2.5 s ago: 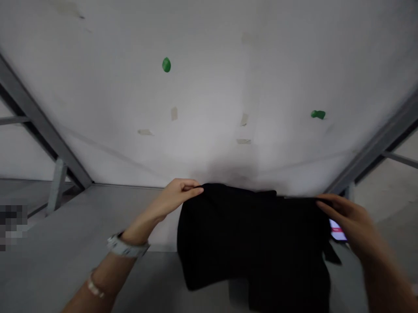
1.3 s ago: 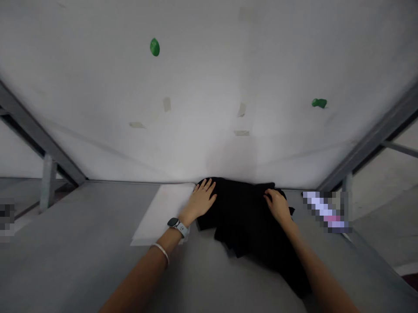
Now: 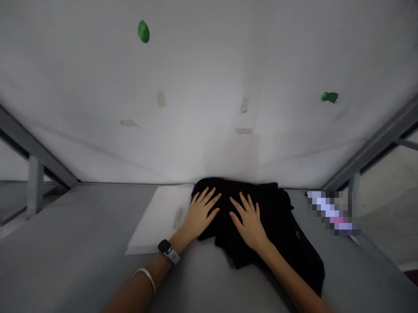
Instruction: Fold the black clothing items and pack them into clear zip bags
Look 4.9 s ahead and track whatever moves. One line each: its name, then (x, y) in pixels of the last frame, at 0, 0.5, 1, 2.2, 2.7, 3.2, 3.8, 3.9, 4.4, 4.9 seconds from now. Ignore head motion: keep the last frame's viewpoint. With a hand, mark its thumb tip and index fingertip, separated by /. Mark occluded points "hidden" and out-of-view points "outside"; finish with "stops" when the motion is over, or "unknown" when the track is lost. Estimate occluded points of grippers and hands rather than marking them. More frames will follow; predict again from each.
stack of clear zip bags: (159, 218) (159, 218) (159, 218) (154, 217) (135, 217) (135, 213) stops
left hand: (217, 208)/(221, 195) (217, 209)/(222, 195) (213, 201)/(214, 188) (184, 215)/(188, 197) (168, 210)/(174, 193) (174, 200)/(175, 188) (145, 237)/(155, 225) (148, 237)/(159, 224) (146, 240)/(166, 235) (172, 210)/(183, 203)
right hand: (230, 212)/(230, 198) (232, 213)/(230, 199) (237, 210)/(233, 197) (220, 241)/(222, 208) (237, 232)/(232, 208) (238, 232)/(233, 208) (238, 232)/(233, 207) (238, 232)/(233, 207) (239, 232)/(233, 208) (233, 234)/(233, 206)

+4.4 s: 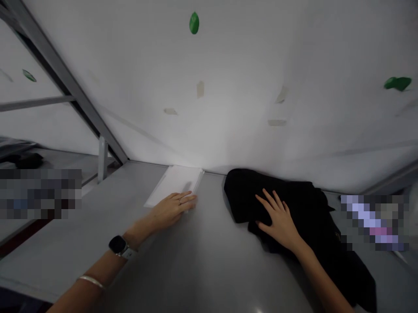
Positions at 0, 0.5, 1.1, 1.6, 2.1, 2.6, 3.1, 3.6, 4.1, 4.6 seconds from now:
pile of black clothes: (300, 223) (296, 221) (308, 219) (315, 220) (312, 224) stops
small black garment: hidden hidden hidden hidden (281, 213) (249, 235) (236, 227) (227, 214) (235, 228) (226, 220)
stack of clear zip bags: (176, 186) (175, 187) (167, 187) stops
left hand: (178, 210)/(194, 209) (199, 190)/(208, 186) (191, 187)/(196, 178) (191, 187)/(198, 177) (221, 192)/(223, 185) (224, 199)/(226, 194) (205, 186)/(196, 191) (184, 183)/(184, 187) (164, 180)/(162, 184) (177, 189)/(179, 190)
right hand: (259, 219)/(255, 196) (254, 220)/(255, 195) (276, 217)/(271, 195) (284, 214)/(277, 195) (260, 228)/(240, 205) (250, 253)/(235, 224) (266, 190)/(262, 181) (276, 196)/(273, 194) (313, 198)/(315, 196) (277, 204)/(279, 203)

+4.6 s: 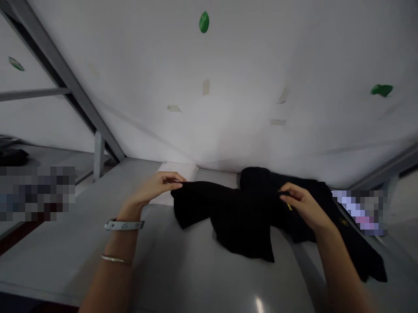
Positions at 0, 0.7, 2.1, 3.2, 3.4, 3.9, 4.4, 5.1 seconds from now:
small black garment: (232, 213) (223, 227) (237, 226) (219, 220) (221, 218) (224, 216) (222, 217) (231, 220)
left hand: (183, 185)/(184, 186) (177, 210)/(178, 202) (219, 206)/(210, 202) (230, 201)/(221, 186) (222, 211)/(220, 193) (227, 204)/(224, 203) (206, 190)/(205, 196) (183, 185)/(183, 188)
right hand: (279, 197)/(280, 196) (217, 247)/(210, 217) (216, 228)/(222, 206) (222, 222)/(226, 204) (224, 221)/(227, 204) (229, 218)/(230, 204) (220, 222)/(216, 200) (219, 247)/(220, 209)

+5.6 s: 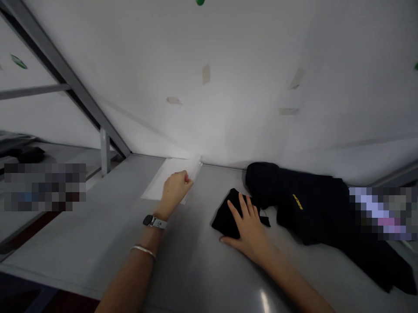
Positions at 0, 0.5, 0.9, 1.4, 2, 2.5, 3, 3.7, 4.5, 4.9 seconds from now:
small black garment: (236, 216) (238, 211) (236, 208) (238, 212) (238, 201) (236, 205) (231, 196) (221, 218) (218, 209) (216, 211)
clear zip bag: (182, 180) (201, 190) (207, 194) (209, 193) (210, 193) (211, 194) (213, 190) (214, 214) (209, 208) (209, 209)
left hand: (188, 181)/(188, 183) (217, 199)/(216, 204) (225, 206)/(229, 202) (225, 197)/(226, 202) (225, 196)/(228, 201) (228, 197)/(230, 204) (228, 200)/(235, 203) (220, 194)/(220, 181) (217, 189)/(219, 181) (220, 192)/(221, 181)
right hand: (223, 238)/(228, 202) (236, 226)/(231, 200) (237, 221)/(228, 197) (233, 228)/(220, 211) (222, 210)/(218, 194) (224, 215)/(220, 210) (219, 197)/(213, 187) (218, 242)/(210, 214) (205, 214)/(206, 189) (219, 224)/(222, 193)

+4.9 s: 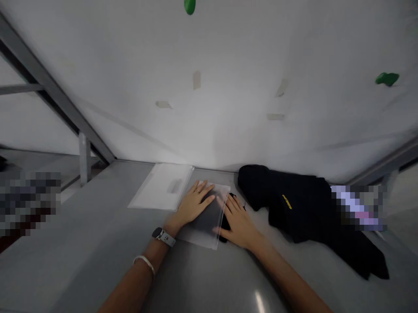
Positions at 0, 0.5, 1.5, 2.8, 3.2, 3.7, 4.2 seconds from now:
small black garment: (209, 217) (202, 222) (207, 215) (211, 217) (208, 218) (207, 217) (201, 252)
clear zip bag: (202, 215) (201, 216) (202, 218) (207, 219) (207, 220) (207, 220) (201, 257)
left hand: (213, 197)/(214, 186) (215, 200)/(216, 190) (213, 198)/(214, 188) (223, 205)/(224, 192) (224, 207)/(225, 195) (224, 208)/(226, 195) (226, 214)/(228, 213)
right hand: (213, 231)/(215, 198) (201, 235)/(196, 209) (231, 218)/(224, 212) (232, 212)/(233, 204) (230, 216)/(231, 204) (234, 211)/(232, 208) (229, 213)/(230, 204)

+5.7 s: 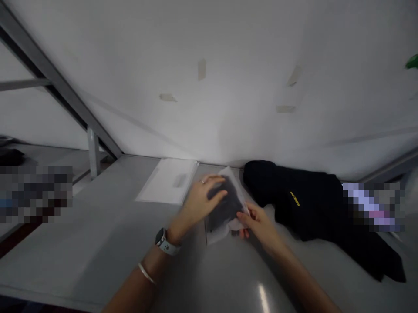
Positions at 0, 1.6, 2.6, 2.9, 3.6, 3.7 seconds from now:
small black garment: (223, 204) (137, 173) stops
dark garment with yellow logo: (300, 199) (300, 199) (303, 194) (304, 196) (284, 207) (272, 212)
clear zip bag: (224, 206) (136, 178) stops
left hand: (225, 191)/(226, 180) (165, 178)/(168, 170) (252, 170)/(246, 169) (251, 172)/(247, 173) (217, 168)/(214, 169) (205, 174)/(200, 173)
right hand: (235, 212)/(236, 216) (274, 196)/(282, 185) (292, 189)/(287, 189) (289, 192)/(286, 190) (260, 203)/(252, 199) (241, 215)/(231, 214)

